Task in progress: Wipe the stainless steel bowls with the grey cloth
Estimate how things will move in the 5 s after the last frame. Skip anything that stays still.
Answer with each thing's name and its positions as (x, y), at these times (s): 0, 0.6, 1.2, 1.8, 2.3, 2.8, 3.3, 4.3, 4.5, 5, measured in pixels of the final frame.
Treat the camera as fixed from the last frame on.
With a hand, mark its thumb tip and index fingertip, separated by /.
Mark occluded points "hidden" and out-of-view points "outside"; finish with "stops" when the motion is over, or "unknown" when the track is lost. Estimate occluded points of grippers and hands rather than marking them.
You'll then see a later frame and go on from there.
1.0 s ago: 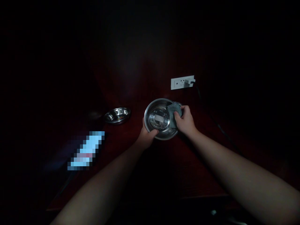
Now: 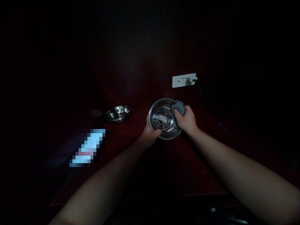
grey cloth: (179, 109) (179, 110) (177, 111) (179, 113) (175, 116) (175, 114) (175, 114) (178, 108) stops
left hand: (163, 131)/(157, 115) (159, 130)/(159, 116) (159, 128)/(161, 123) (166, 129)/(160, 118) (163, 129)/(160, 116) (163, 131)/(162, 121) (162, 130)/(162, 122) (162, 133)/(164, 124) (162, 133)/(163, 122) (165, 128)/(163, 117)
right hand: (175, 110)/(180, 111) (176, 111)/(180, 113) (174, 112)/(179, 113) (176, 110)/(177, 110) (170, 117)/(172, 112) (171, 115)/(172, 112) (169, 116)/(168, 116) (174, 111)/(174, 110) (177, 109)/(174, 111) (177, 108)/(174, 111)

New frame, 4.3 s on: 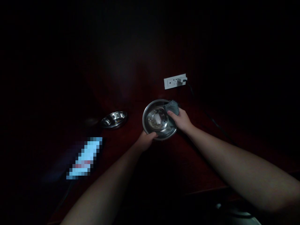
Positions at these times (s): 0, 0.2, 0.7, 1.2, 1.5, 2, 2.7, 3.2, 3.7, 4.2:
grey cloth: (172, 109) (171, 111) (171, 111) (171, 109) (171, 110) (168, 114) (169, 113) (169, 114) stops
left hand: (158, 135)/(160, 125) (159, 134)/(159, 124) (161, 130)/(158, 119) unknown

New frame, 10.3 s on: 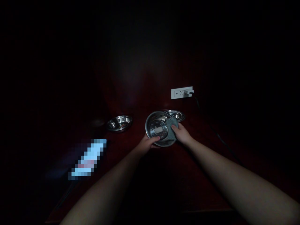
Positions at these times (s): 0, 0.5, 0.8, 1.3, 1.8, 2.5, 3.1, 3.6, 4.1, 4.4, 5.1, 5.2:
left hand: (161, 138)/(159, 131) (160, 140)/(159, 132) (160, 141)/(159, 132) (162, 141)/(159, 130) (161, 141)/(159, 130) (162, 141)/(160, 131) (162, 140)/(160, 131) (162, 137)/(157, 128) (161, 142)/(159, 133) (158, 144)/(159, 140) (161, 140)/(159, 133) (162, 140)/(160, 133)

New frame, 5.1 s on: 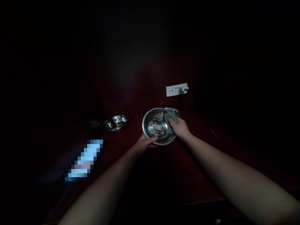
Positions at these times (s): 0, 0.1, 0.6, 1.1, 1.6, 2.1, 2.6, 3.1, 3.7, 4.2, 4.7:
grey cloth: (171, 121) (170, 121) (169, 123) (168, 123) (168, 124) (169, 124) (168, 124) (169, 124) (170, 123) (168, 124) (168, 126)
left hand: (158, 137)/(156, 131) (158, 138)/(156, 131) (158, 137)/(156, 130) (157, 135)/(156, 130) (156, 135)/(156, 132) (156, 137)/(155, 131) (158, 136)/(154, 127) (154, 138)/(155, 133) (159, 136)/(153, 123) (158, 134)/(151, 122) (158, 138)/(156, 131)
right hand: (169, 119)/(168, 121) (168, 120)/(167, 121) (168, 120)/(166, 122) (166, 123)/(165, 123) (166, 123)/(165, 123) (167, 123)/(166, 123) (166, 123)/(165, 122) (166, 123)/(165, 122) (166, 122)/(166, 121) (165, 123)/(164, 123) (166, 126)/(166, 126)

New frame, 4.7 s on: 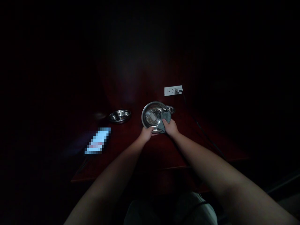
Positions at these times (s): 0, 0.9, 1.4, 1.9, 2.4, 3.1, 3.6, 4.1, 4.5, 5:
stainless steel bowl: (155, 117) (155, 121) (154, 120) (154, 120) (157, 121) (157, 125) (158, 127) (159, 127) stops
grey cloth: (165, 120) (166, 121) (164, 121) (165, 120) (169, 121) (170, 127) (171, 128) (180, 125) (172, 123) (161, 129)
left hand: (156, 128)/(154, 123) (154, 129)/(154, 125) (153, 131)/(154, 124) (152, 132)/(154, 126) (159, 128)/(151, 122) (160, 137)/(156, 129) (160, 138)/(157, 132) (158, 139)/(154, 131) (154, 135)/(155, 133) (157, 138)/(152, 127)
right hand: (163, 120)/(163, 120) (163, 120)/(163, 120) (162, 121)/(162, 120) (163, 121)/(163, 120) (165, 120)/(166, 120) (167, 127)/(167, 126) (168, 127)/(167, 126) (183, 122)/(177, 123) (174, 128)/(173, 124) (167, 134)/(163, 131)

